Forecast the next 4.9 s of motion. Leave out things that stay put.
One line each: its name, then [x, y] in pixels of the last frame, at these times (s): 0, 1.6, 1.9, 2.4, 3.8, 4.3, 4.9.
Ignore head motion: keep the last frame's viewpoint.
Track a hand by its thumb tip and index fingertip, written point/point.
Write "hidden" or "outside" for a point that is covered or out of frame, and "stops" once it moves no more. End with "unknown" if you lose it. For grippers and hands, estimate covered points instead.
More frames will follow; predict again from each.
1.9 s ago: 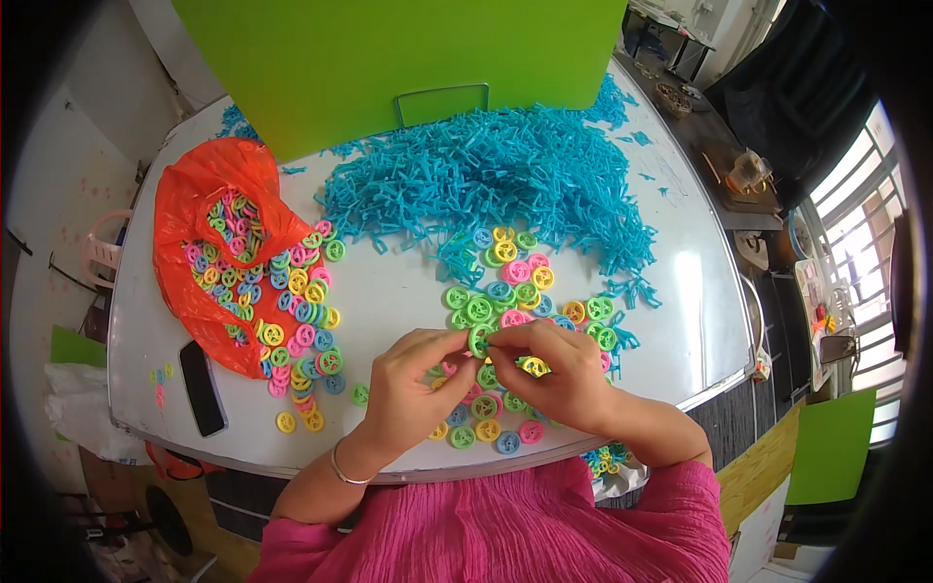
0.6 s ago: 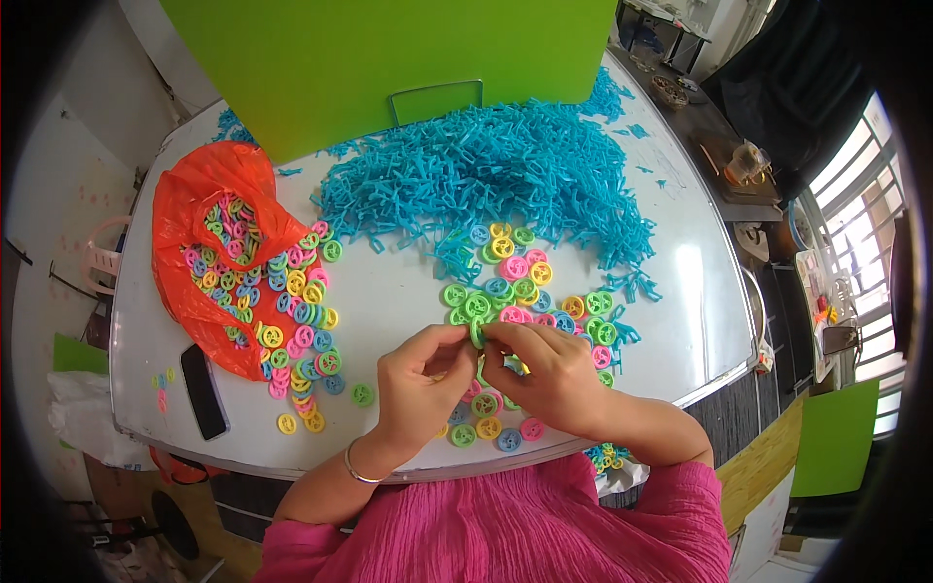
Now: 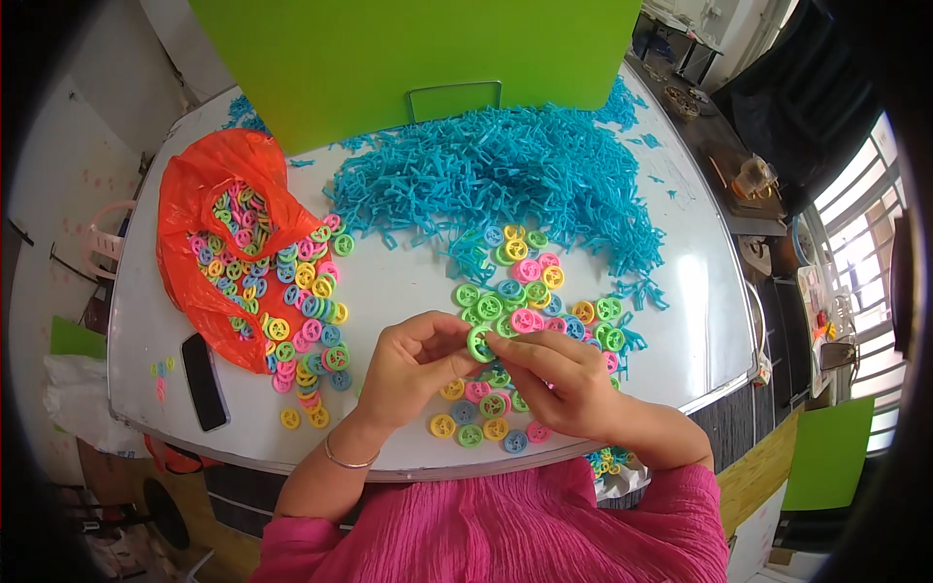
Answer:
blue toy frame with green wheels: [483, 345] [498, 373] [498, 372] [498, 376] [509, 384] [601, 435] hidden
left hand: [473, 353]/[475, 334] [482, 379]/[477, 359] [486, 377]/[500, 340] [487, 382]/[501, 351] [478, 366]/[485, 328] [451, 315]/[452, 309] [467, 352]/[462, 328]
right hand: [511, 364]/[496, 337] [517, 381]/[501, 362] [518, 379]/[506, 363] [519, 382]/[509, 368] [527, 366]/[514, 351] [619, 424]/[603, 413] [644, 277]/[638, 247]

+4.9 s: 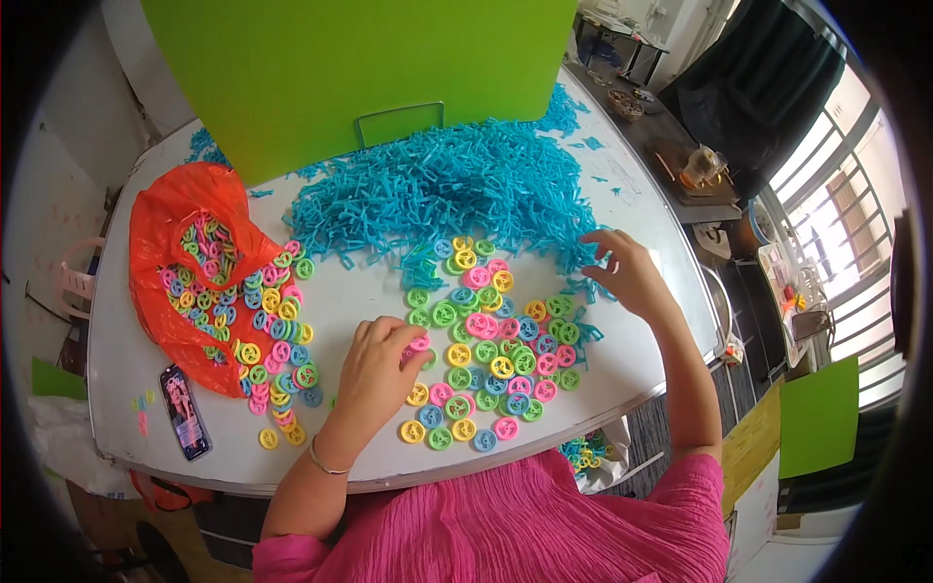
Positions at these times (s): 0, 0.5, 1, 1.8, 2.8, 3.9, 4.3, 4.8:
pink plastic wheel: [418, 345] [412, 337] [414, 340] [431, 324] [428, 327] [437, 348] [436, 347] [439, 357]
blue plastic toy frame: hidden hidden [525, 226] [463, 310] [449, 338] [447, 357] [451, 372] [464, 377]
left hand: [428, 359]/[421, 336] [428, 345]/[422, 321] [416, 337]/[406, 317] [426, 329]/[428, 323] [422, 329]/[432, 338] [422, 336]/[440, 353] [428, 341]/[435, 366] [423, 336]/[429, 364]
right hand: [592, 271]/[584, 243] [570, 251]/[565, 223] [530, 246]/[522, 232] [480, 295]/[452, 308] [463, 345]/[450, 328] [451, 361]/[436, 326] [447, 344]/[436, 334] [449, 347]/[443, 342]

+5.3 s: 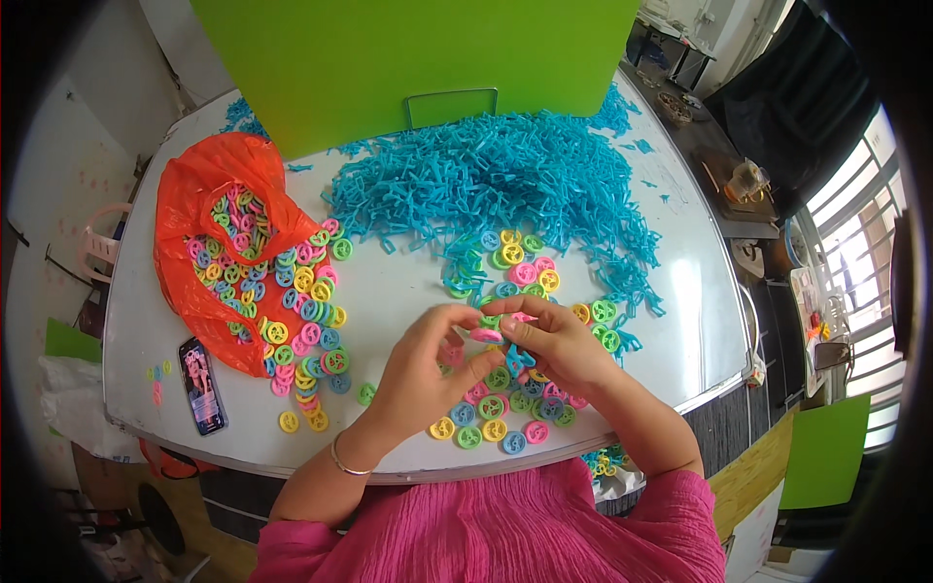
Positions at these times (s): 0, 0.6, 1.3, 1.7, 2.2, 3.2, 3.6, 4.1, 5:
pink plastic wheel: [487, 335] [500, 318] [488, 352] [476, 368] hidden hidden [498, 375] hidden hidden
pink plastic wheel: [452, 354] [458, 354] [466, 314] [479, 330] [481, 335] [475, 325] [479, 324] [481, 328] [487, 324]
blue plastic toy frame: [515, 357] [529, 311] [493, 320] [493, 336] [498, 342] [492, 349] [491, 348] [506, 342] [522, 334]
left hand: [488, 342]/[473, 335] [466, 337]/[465, 328] [455, 315]/[465, 307] [466, 328]/[473, 317] [471, 336]/[476, 321] [465, 325]/[472, 319] [466, 327]/[471, 317] [473, 332]/[474, 324] [477, 335]/[477, 324]
right hand: [505, 321]/[486, 309] [522, 333]/[524, 304] [497, 333]/[496, 305] [490, 348]/[485, 327] [497, 356]/[490, 325] [492, 357]/[491, 329] [495, 355]/[488, 335] [495, 349]/[496, 335] [496, 336]/[500, 319]

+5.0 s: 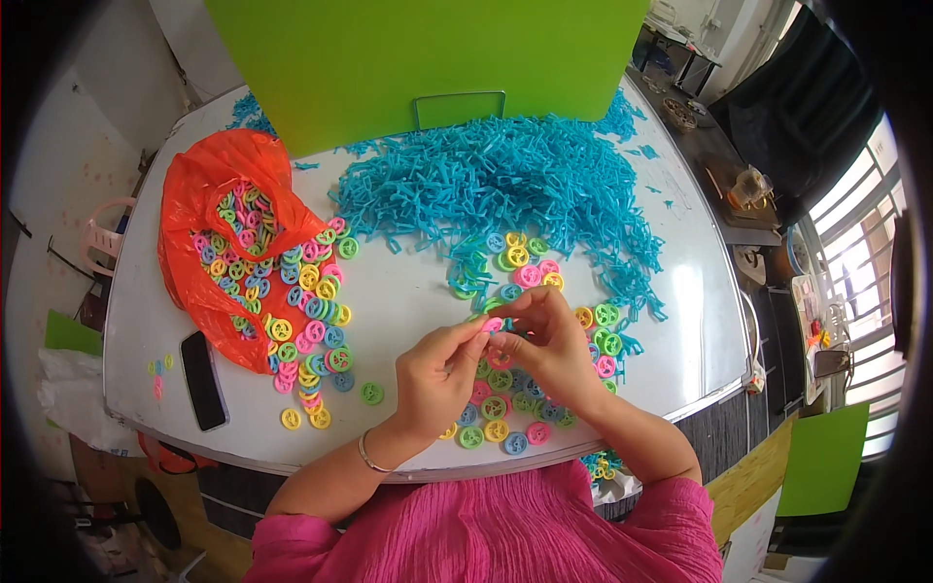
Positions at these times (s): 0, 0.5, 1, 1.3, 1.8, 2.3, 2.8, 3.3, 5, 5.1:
pink plastic wheel: [491, 325] [514, 326] hidden hidden hidden hidden hidden hidden hidden hidden
green plastic wheel: hidden [447, 353] [448, 355] [447, 312] [441, 297] [467, 312] [473, 321] [471, 317] [485, 336] [490, 334]
blue plastic toy frame: hidden hidden hidden hidden [483, 280] [494, 306] [496, 319] [493, 325] hidden [516, 342]
left hand: [481, 336]/[482, 325] [481, 339]/[474, 299] [450, 368]/[443, 339] [449, 326]/[437, 311] [438, 299]/[445, 288] [460, 315]/[465, 303] [464, 328]/[465, 316] [465, 323]/[468, 313] [474, 339]/[482, 307] [481, 343]/[486, 308]
right hand: [500, 337]/[504, 320] [526, 341]/[530, 311] [648, 458]/[627, 428] [541, 325]/[531, 307] [481, 301]/[488, 279] [489, 324]/[483, 296] [486, 333]/[483, 318] [489, 340]/[492, 319] [501, 355]/[505, 328] [500, 357]/[512, 316]

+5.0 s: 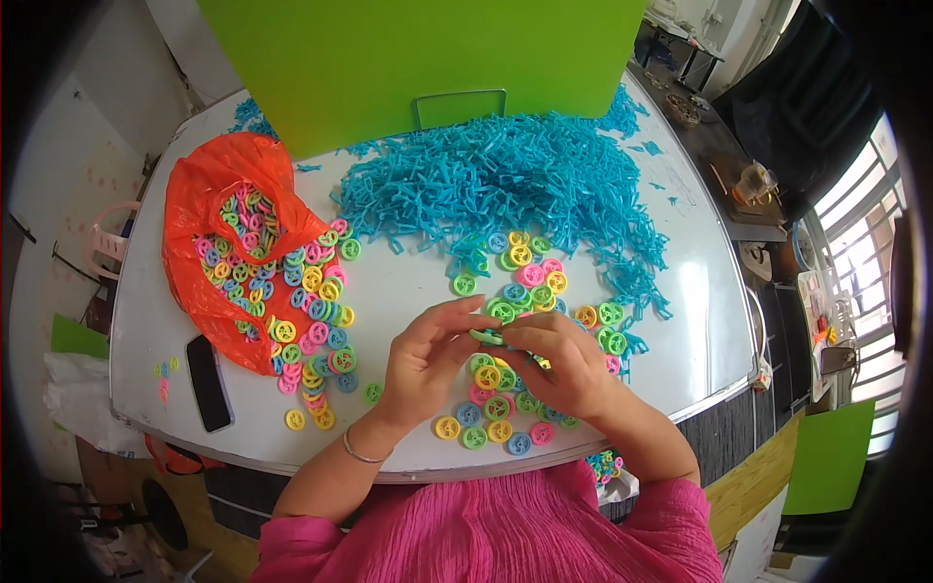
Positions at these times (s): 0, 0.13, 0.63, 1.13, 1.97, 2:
green plastic wheel: [487, 337] [492, 334] [486, 324] [537, 355] hidden hidden
blue plastic toy frame: hidden [518, 342] [491, 346] [532, 324] [506, 359] [506, 359]
left hand: [476, 339]/[484, 307] [483, 343]/[488, 308] [470, 318]/[482, 306] [481, 340]/[474, 321] [474, 331]/[468, 336] [474, 333]/[468, 338]
right hand: [503, 355]/[506, 328] [502, 357]/[514, 316] [524, 360]/[497, 353] [532, 308]/[514, 310] [498, 343]/[494, 333] [498, 345]/[494, 335]

